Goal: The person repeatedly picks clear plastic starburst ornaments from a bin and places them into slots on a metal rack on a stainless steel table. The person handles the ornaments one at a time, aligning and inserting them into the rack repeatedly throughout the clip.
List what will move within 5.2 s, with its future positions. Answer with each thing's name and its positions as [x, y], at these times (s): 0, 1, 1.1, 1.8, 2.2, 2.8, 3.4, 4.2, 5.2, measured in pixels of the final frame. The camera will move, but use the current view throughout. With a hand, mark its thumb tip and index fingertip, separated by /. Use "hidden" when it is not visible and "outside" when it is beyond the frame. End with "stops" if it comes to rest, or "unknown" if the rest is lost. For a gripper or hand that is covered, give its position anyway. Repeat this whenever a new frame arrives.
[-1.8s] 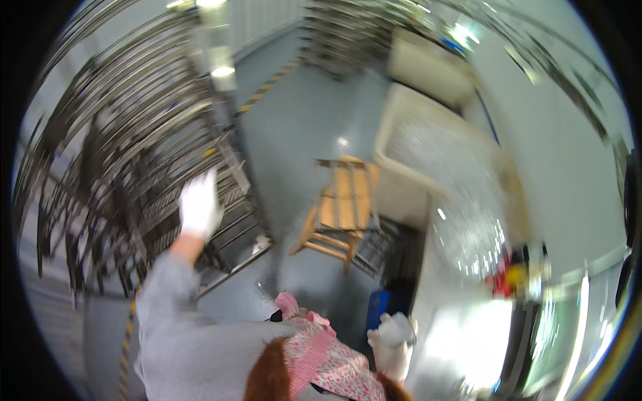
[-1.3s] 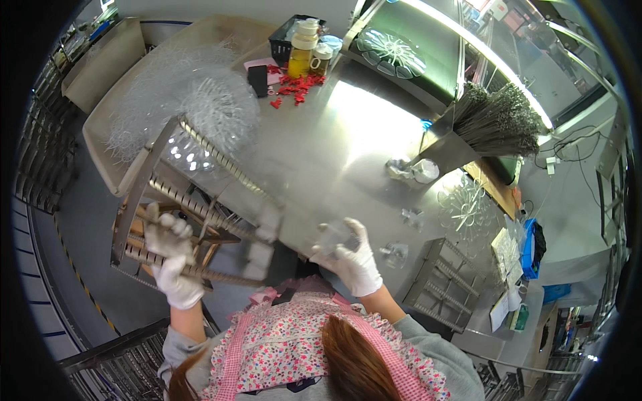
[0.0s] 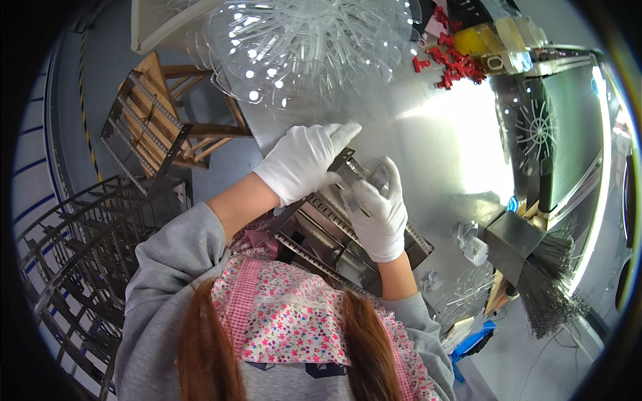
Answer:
three-rail slotted metal rack: [346, 226] [348, 233] [348, 233] [348, 233] [348, 233] [348, 233] [348, 233] [352, 225] [370, 255]
stack of clear angular lenses: [366, 182] [353, 190] [358, 195] [354, 286] [401, 232] [377, 207] [388, 207] [395, 182] [395, 182]
left hand: [334, 175]/[352, 126] [358, 228]/[418, 208] [360, 239]/[427, 211] [379, 301]/[403, 290] [359, 258]/[398, 218] [337, 203]/[389, 171] [363, 228]/[410, 213] [494, 205]/[500, 182] [83, 185]/[105, 171]
right hand: [349, 195]/[355, 183] [381, 292]/[407, 280] [371, 292]/[397, 282] [371, 323]/[392, 264] [394, 251]/[433, 220] [402, 251]/[405, 246] [410, 268]/[430, 256] [340, 276]/[350, 274] [421, 257]/[456, 243]

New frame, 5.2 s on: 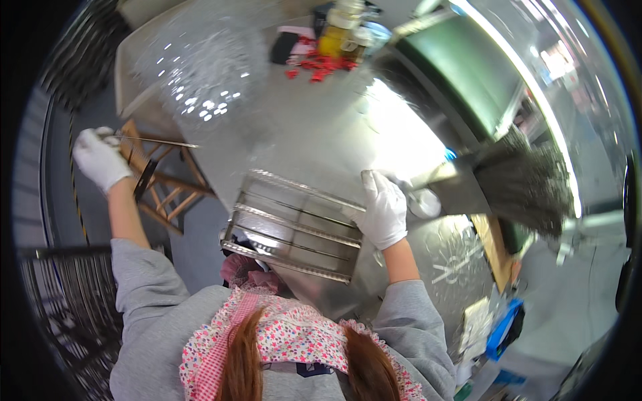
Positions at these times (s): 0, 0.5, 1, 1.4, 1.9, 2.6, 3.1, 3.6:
three-rail slotted metal rack: [296, 226] [278, 225] [275, 228] [285, 227] [298, 225] [290, 222] [307, 223] [307, 223]
stack of clear angular lenses: [311, 175] [311, 175] [311, 175] [311, 175] [311, 175] [293, 164] [317, 174] [317, 174]
thin hooked metal rod: [155, 140] [217, 157] [220, 153] [214, 162] [239, 177] hidden hidden hidden
bunch of clear plastic starbursts: hidden hidden hidden hidden hidden hidden [534, 262] [518, 224]
left hand: [97, 124]/[108, 124] [216, 147]/[219, 149] [235, 155]/[237, 158] [234, 159]/[239, 164] [227, 166]/[231, 168] [242, 187]/[240, 154] [357, 313]/[357, 300] [419, 312]/[421, 300]
right hand: [342, 208]/[360, 173] [270, 177]/[267, 148] [266, 180]/[260, 153] [282, 185]/[270, 156] [332, 202]/[322, 173] [343, 192]/[366, 180] [409, 318]/[418, 304] [503, 246]/[509, 243]

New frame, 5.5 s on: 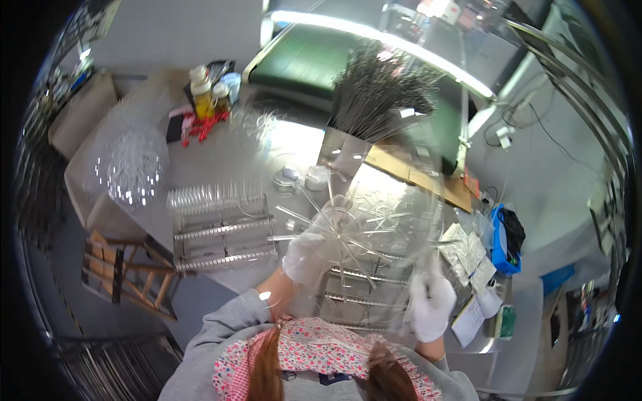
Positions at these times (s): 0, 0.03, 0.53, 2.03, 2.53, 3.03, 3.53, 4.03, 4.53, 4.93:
bunch of clear plastic starbursts: [341, 236] [337, 232] [363, 248] [407, 255] [406, 259] [401, 292] [365, 246] [426, 281] [432, 276] [462, 284]
stack of clear round lenses: hidden hidden hidden [405, 252] [413, 237] [425, 229] [469, 233] [356, 317] [386, 304] [410, 299]
left hand: [319, 234]/[344, 201] [316, 228]/[344, 195] [364, 217]/[382, 176] [411, 261]/[411, 218] [400, 258]/[405, 243] [372, 276]/[384, 270] [383, 235]/[369, 201] [385, 279]/[405, 277] [428, 280]/[443, 274] [421, 283]/[461, 277]
right hand: [421, 278]/[432, 251] [405, 284]/[415, 256] [350, 289]/[352, 278] [392, 268]/[403, 245] [408, 260]/[407, 242] [424, 246]/[418, 237] [458, 228]/[481, 213] [362, 324]/[366, 307] [376, 318]/[375, 286] [390, 318]/[404, 295]

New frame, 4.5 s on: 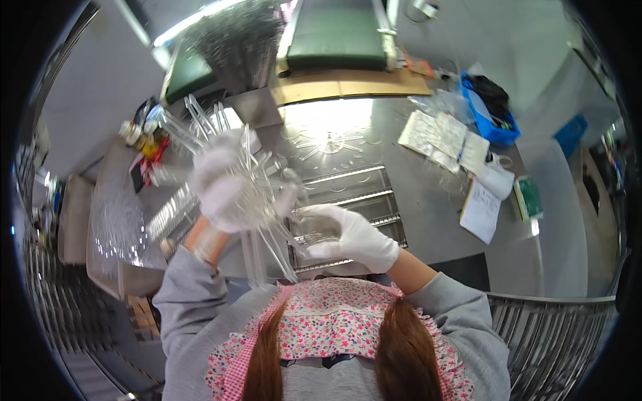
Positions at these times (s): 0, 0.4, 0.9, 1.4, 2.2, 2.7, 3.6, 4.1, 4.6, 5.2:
bunch of clear plastic starbursts: [241, 185] [349, 172] [493, 172] hidden hidden hidden hidden hidden hidden hidden
stack of clear round lenses: [319, 231] [349, 213] [423, 212] [441, 221] [310, 229] [301, 202] [385, 179] [342, 196] [352, 186] [341, 176]
left hand: [294, 188]/[252, 177] [354, 192]/[385, 164] [494, 202]/[527, 179] [466, 240]/[461, 205] [304, 238]/[279, 202] [297, 210]/[273, 197] [367, 198]/[360, 160] [314, 205]/[312, 169] [319, 191]/[306, 155] [349, 182]/[339, 150]
right hand: [309, 249]/[301, 216] [342, 243]/[348, 212] [434, 224]/[453, 202] [436, 230]/[455, 207] [300, 219]/[284, 213] [294, 207]/[279, 193] [375, 187]/[368, 152] [346, 202]/[337, 178] [380, 187]/[376, 157] [359, 179]/[351, 152]

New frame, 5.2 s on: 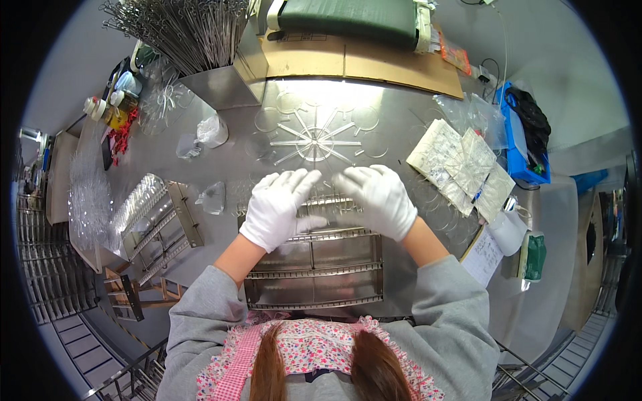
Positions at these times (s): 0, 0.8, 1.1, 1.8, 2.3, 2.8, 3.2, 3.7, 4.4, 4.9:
four-rail slotted metal rack: [314, 253] [314, 253] [307, 247] [337, 271] [315, 289] [307, 300] [319, 286] [336, 277] [338, 280] [318, 275]
thin hooked metal rod: hidden hidden hidden [192, 294] [237, 257] [228, 243] [244, 247] [259, 249] hidden hidden
stack of clear round lenses: [321, 192] [307, 215] [307, 215] [307, 215] [307, 215] [307, 215] [307, 215] [307, 215] [312, 239] [305, 231]
left hand: [325, 219]/[320, 172] [246, 115]/[236, 100] [207, 10]/[205, 9] [134, 306]/[142, 305] [214, 260]/[217, 257] [236, 237]/[238, 237] [235, 246]/[239, 244] [263, 261]/[262, 248] [273, 259]/[260, 239] [254, 238]/[246, 220]
right hand: [340, 217]/[336, 179] [323, 212]/[314, 172] [318, 261]/[320, 256] [351, 323]/[345, 318] [296, 236]/[271, 201] [271, 253]/[244, 236] [307, 245]/[272, 230] [339, 232]/[313, 222] [358, 238]/[365, 215] [316, 152]/[322, 148]

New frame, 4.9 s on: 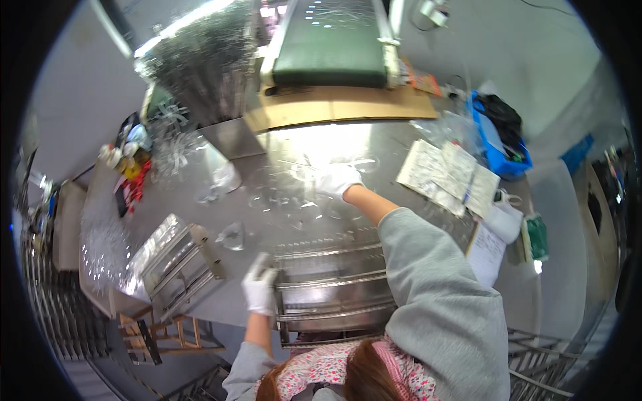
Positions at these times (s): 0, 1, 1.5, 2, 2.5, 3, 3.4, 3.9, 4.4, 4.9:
four-rail slotted metal rack: [336, 293] [331, 277] stops
bunch of clear plastic starbursts: [319, 180] [330, 188] [223, 296] [170, 275] [259, 243] [188, 231] [229, 225] [218, 228] [222, 230] [220, 268]
stack of clear round lenses: hidden hidden hidden [282, 296] [297, 310] [284, 286] [279, 292] [284, 272] [311, 238] [313, 231]
left hand: [273, 268]/[264, 254] [313, 215]/[316, 112] [234, 361]/[250, 216] [186, 304]/[141, 210] [252, 277]/[231, 222] [214, 259]/[165, 195] [251, 239]/[212, 194] [236, 245]/[213, 198] [220, 240]/[222, 203] [215, 267]/[234, 229]
right hand: [320, 185]/[324, 183] [397, 224]/[399, 217] [248, 303]/[256, 300] [253, 302]/[255, 270] [280, 333]/[271, 290] [270, 312]/[269, 266] [264, 314]/[265, 282] [274, 285]/[278, 258] [306, 274]/[305, 250] [306, 247]/[295, 227]

